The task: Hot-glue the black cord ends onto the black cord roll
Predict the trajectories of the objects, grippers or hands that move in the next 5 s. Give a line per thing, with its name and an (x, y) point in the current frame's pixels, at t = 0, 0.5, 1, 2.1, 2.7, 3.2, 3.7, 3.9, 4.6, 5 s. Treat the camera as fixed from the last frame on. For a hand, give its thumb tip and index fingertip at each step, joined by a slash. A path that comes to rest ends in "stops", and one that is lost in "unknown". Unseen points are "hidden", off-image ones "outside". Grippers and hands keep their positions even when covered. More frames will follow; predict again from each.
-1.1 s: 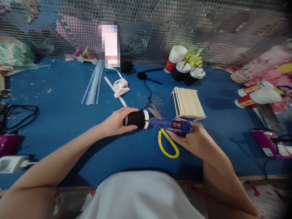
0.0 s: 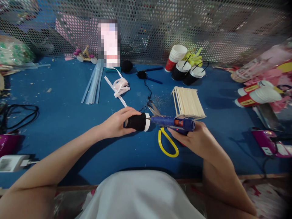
blue hot glue gun: (176, 123) (176, 124) (175, 123) (174, 129) (173, 129) (174, 127) (175, 125) (175, 123) (186, 106) (192, 97)
right hand: (169, 130)/(176, 132) (170, 129)/(176, 132) (170, 128)/(174, 130) (171, 135)/(174, 135) (170, 134)/(171, 133) (171, 133)/(173, 134) (171, 130)/(176, 133) (171, 129)/(173, 130) (180, 115)/(185, 108) (193, 101)/(199, 103)

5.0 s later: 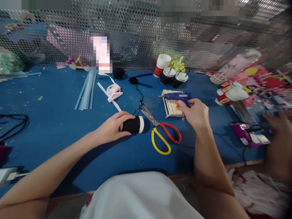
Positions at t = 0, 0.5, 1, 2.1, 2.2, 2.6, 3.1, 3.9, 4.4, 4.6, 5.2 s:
black cord roll with white rim: (133, 125) (137, 129) (139, 135) (138, 136) (139, 137) (141, 137) (142, 133) (141, 129) (138, 129) (138, 129) (140, 133)
loose black cord strand: (142, 99) (142, 99) (142, 103) (146, 105) (146, 105) (146, 105) (146, 105) (145, 104) (145, 104) (144, 104) (142, 104)
left hand: (130, 133)/(135, 118) (132, 136)/(140, 126) (134, 144)/(143, 129) (135, 143)/(139, 127) (136, 145)/(140, 128) (136, 147)/(142, 127) (136, 144)/(143, 127) (136, 140)/(141, 122) (138, 137)/(138, 119) (137, 137)/(139, 120) (136, 140)/(145, 126)
right hand: (179, 102)/(184, 104) (154, 115)/(147, 119) (144, 121)/(143, 124) (151, 111)/(154, 113) (150, 111)/(153, 113) (147, 115)/(151, 117) (145, 118)/(150, 120) (146, 116)/(151, 117) (145, 117)/(149, 120) (145, 118)/(149, 120) (140, 119)/(142, 120)

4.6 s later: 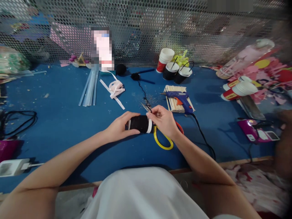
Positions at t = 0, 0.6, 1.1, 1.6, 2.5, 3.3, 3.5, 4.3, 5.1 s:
black cord roll with white rim: (140, 124) (142, 128) (140, 127) (140, 127) (135, 121) (133, 120) (133, 120) (133, 122) (134, 124)
blue hot glue gun: (180, 99) (180, 99) (180, 99) (180, 96) (173, 100) (164, 124) (164, 124) (165, 123) (164, 119)
left hand: (139, 132)/(141, 116) (138, 136)/(147, 121) (137, 135)/(143, 120) (136, 134)/(142, 120) (131, 127)/(137, 114) (130, 127)/(136, 113) unknown
right hand: (147, 114)/(151, 116) (142, 115)/(144, 115) (174, 100)/(175, 101) (184, 105)/(185, 99) (167, 113)/(163, 113) (162, 131)/(164, 130) (163, 131)/(165, 131) (164, 131)/(166, 131) (162, 127)/(167, 128)

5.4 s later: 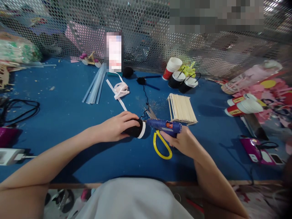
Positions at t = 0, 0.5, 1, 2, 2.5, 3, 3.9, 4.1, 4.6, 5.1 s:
black cord roll with white rim: (136, 128) (136, 128) (134, 125) (135, 127) (135, 127) (135, 126) (142, 135) (142, 136) (139, 138) (138, 137)
blue hot glue gun: (166, 127) (167, 127) (167, 132) (167, 128) (166, 124) (174, 118) (188, 108) stops
left hand: (130, 134)/(139, 126) (130, 134)/(139, 126) (131, 132)/(139, 121) (132, 134)/(139, 124) (131, 134)/(139, 124) (131, 133)/(139, 122) (135, 141)/(145, 134) (135, 143)/(145, 135) (135, 145)/(145, 133) (134, 144)/(144, 133)

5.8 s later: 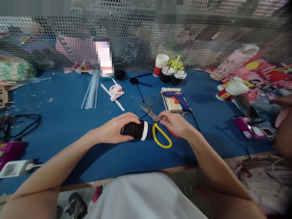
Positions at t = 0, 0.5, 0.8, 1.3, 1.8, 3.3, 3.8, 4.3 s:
black cord roll with white rim: (136, 130) (136, 130) (137, 130) (137, 130) (137, 130) (138, 121) (136, 120) (137, 119)
left hand: (133, 137)/(140, 125) (134, 138)/(141, 125) (134, 137)/(142, 125) (135, 137)/(141, 122) (136, 138)/(142, 122) (138, 131)/(140, 116) (138, 130)/(137, 113) (137, 127)/(136, 111)
right hand: (161, 120)/(159, 119) (157, 118)/(159, 120) (147, 113)/(146, 116) (145, 112)/(145, 116) (148, 109)/(149, 114) (151, 109)/(149, 116) (142, 123)/(143, 124) (142, 124)/(144, 126)

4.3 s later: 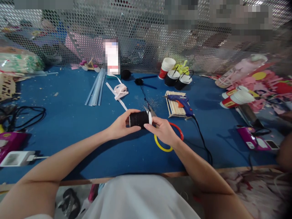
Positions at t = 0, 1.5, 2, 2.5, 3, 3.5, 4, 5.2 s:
black cord roll with white rim: (140, 119) (148, 151) (140, 134) (138, 133) (134, 128) (134, 126) (134, 127) (136, 129)
blue hot glue gun: (181, 102) (181, 102) (181, 102) (178, 105) (175, 110) (167, 126) (166, 132) (166, 132)
loose black cord strand: (146, 102) (141, 111) (142, 106) stops
left hand: (140, 127)/(140, 112) (145, 159)/(154, 136) (140, 142)/(143, 125) (138, 141)/(140, 124) (133, 135)/(136, 119) (134, 134)/(135, 117) (134, 134)/(135, 117) (134, 136)/(137, 119)
right hand: (145, 126)/(147, 127) (143, 118)/(145, 119) (185, 100)/(183, 97) unknown

